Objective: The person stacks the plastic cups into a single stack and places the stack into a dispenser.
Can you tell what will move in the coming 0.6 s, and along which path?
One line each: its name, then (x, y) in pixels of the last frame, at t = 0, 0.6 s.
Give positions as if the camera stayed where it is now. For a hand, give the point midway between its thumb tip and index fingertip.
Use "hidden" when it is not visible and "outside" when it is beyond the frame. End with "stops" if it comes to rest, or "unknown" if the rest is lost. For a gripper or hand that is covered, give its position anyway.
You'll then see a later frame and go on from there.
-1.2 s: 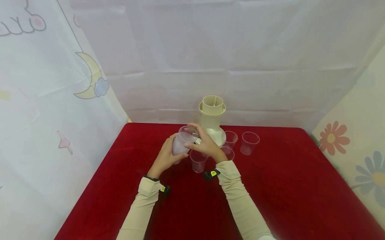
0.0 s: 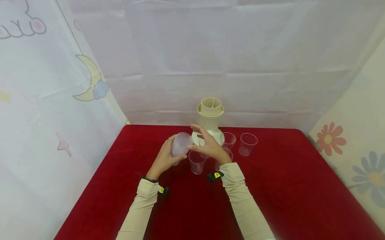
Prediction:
right hand: (194, 137) (207, 132)

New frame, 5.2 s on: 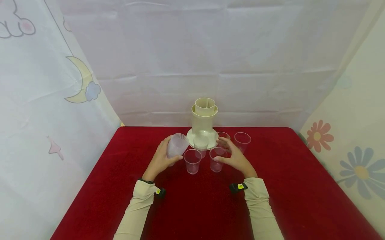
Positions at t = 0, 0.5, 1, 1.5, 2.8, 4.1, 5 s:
clear plastic cup: (217, 160) (217, 160) (216, 159) (217, 159) (216, 157) (216, 153) (216, 151)

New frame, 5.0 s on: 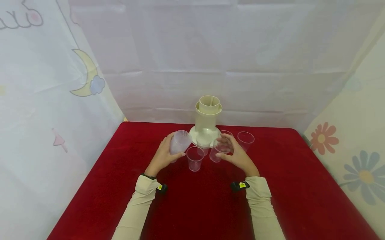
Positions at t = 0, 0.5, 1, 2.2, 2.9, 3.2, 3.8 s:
clear plastic cup: (220, 149) (220, 148) (219, 146) (217, 141) (212, 138) (209, 136) (204, 132)
right hand: (223, 146) (224, 144) (223, 143) (221, 137) (217, 134) (214, 132) (207, 128)

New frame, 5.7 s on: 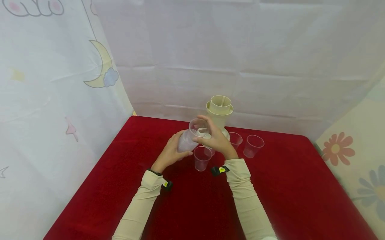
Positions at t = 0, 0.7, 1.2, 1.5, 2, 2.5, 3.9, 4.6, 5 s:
clear plastic cup: (196, 131) (192, 135) (190, 138) (190, 138) hidden hidden hidden hidden hidden
right hand: (199, 129) (198, 132) (198, 133) (199, 133) (202, 133) (205, 134) (214, 145) (217, 152) (217, 156)

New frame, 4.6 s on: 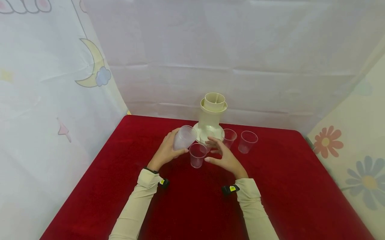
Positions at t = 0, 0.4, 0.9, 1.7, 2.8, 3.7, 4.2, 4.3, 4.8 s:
clear plastic cup: (197, 155) (197, 155) (197, 155) (196, 155) (202, 155) (208, 150) (210, 147) stops
right hand: (212, 149) (212, 152) (209, 153) (203, 151) (206, 151) (213, 146) (216, 144) stops

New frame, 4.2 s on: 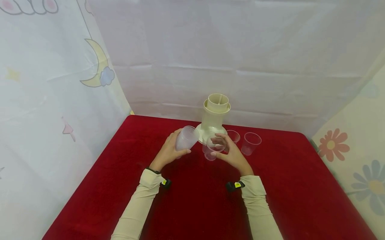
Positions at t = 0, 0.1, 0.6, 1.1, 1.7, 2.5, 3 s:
clear plastic cup: (213, 148) (213, 148) (214, 145) (214, 142) (213, 138) (214, 133) (210, 129)
right hand: (218, 145) (218, 145) (219, 142) (219, 139) (217, 136) (218, 129) (215, 125)

